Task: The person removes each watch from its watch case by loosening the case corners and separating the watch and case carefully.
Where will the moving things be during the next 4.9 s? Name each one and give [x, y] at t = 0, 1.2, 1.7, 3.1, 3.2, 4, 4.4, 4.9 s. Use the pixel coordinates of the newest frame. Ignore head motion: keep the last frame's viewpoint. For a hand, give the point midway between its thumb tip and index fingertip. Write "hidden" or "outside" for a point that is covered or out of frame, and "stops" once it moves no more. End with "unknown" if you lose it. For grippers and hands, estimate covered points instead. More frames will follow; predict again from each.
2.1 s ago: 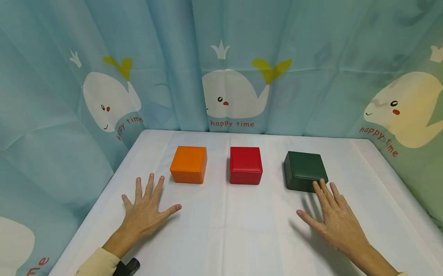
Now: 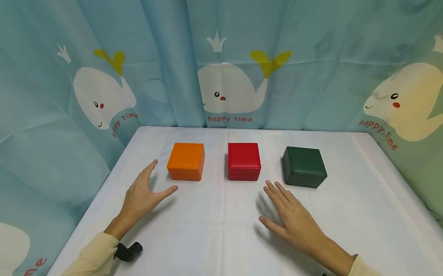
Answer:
left hand: [165, 173] [173, 167] [176, 162] [180, 158] stops
right hand: [262, 203] [236, 192] [225, 187] [200, 174] [199, 173] [198, 175] stops

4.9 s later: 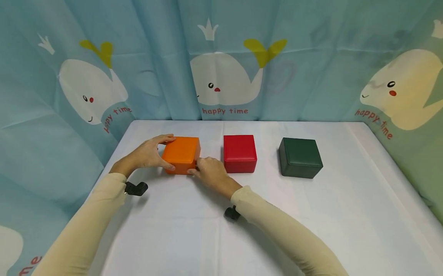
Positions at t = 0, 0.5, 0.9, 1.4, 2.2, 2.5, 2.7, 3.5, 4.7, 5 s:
orange watch box: [182, 155] [181, 155] [181, 155] [182, 154] [182, 153] [183, 149] stops
left hand: [175, 153] [175, 152] [174, 150] [174, 146] [174, 136] [173, 129] [175, 127] [174, 126] [164, 127] [173, 143]

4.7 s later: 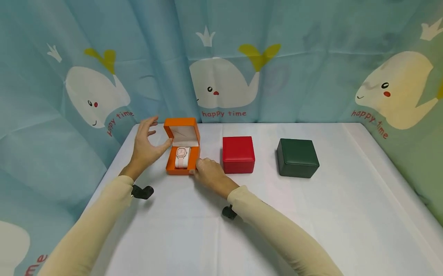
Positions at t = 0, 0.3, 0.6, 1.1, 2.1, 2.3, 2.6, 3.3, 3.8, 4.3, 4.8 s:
left hand: [165, 129] [173, 144] [181, 154] [182, 156] [182, 157] [182, 157] [183, 157] [181, 157] [180, 155] [180, 156] [183, 163]

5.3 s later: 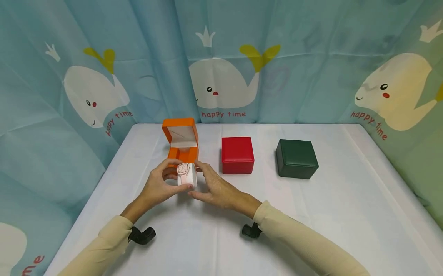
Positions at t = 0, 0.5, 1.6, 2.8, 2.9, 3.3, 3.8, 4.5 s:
pink wristwatch: [183, 169] [187, 177] [190, 185] [189, 187] stops
white watch cushion: [188, 176] [191, 184] [194, 193] [195, 195] stops
left hand: [186, 177] [189, 184] [192, 182] [190, 184] [191, 184] stops
right hand: [191, 179] [192, 186] [195, 195] [197, 199] [197, 199] [195, 199] [197, 198] [200, 200]

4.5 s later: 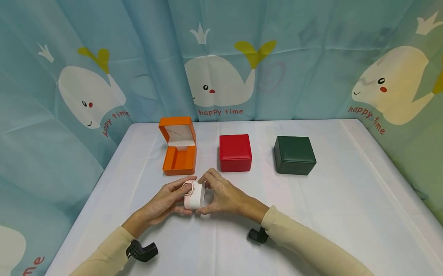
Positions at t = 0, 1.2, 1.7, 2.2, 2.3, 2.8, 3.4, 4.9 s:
pink wristwatch: [188, 189] [185, 187] [183, 188] [183, 189] [181, 189] [176, 191] [176, 195] [174, 197]
white watch cushion: [195, 195] [198, 193] [197, 195] [196, 195] [196, 196] [196, 200] [195, 205] [193, 204]
left hand: [192, 183] [186, 180] [185, 182] [184, 182] [184, 182] [180, 184] [179, 189] [171, 189]
right hand: [198, 199] [201, 197] [199, 199] [199, 200] [198, 200] [199, 204] [198, 208] [195, 206]

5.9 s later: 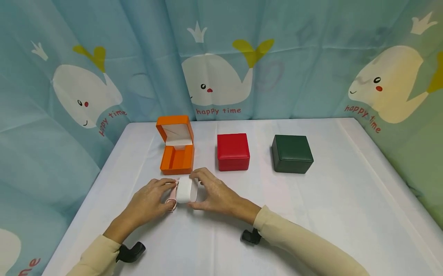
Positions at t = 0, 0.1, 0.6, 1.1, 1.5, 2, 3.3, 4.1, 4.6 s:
white watch cushion: [186, 190] [186, 187] [185, 183] [180, 178] [175, 166] [174, 161] [176, 158] stops
left hand: [175, 193] [174, 192] [180, 185] [176, 182] [172, 172] [171, 165] [174, 158] stops
right hand: [188, 193] [189, 190] [187, 185] [185, 178] [187, 177] [187, 178] [186, 179] [185, 182] [181, 183]

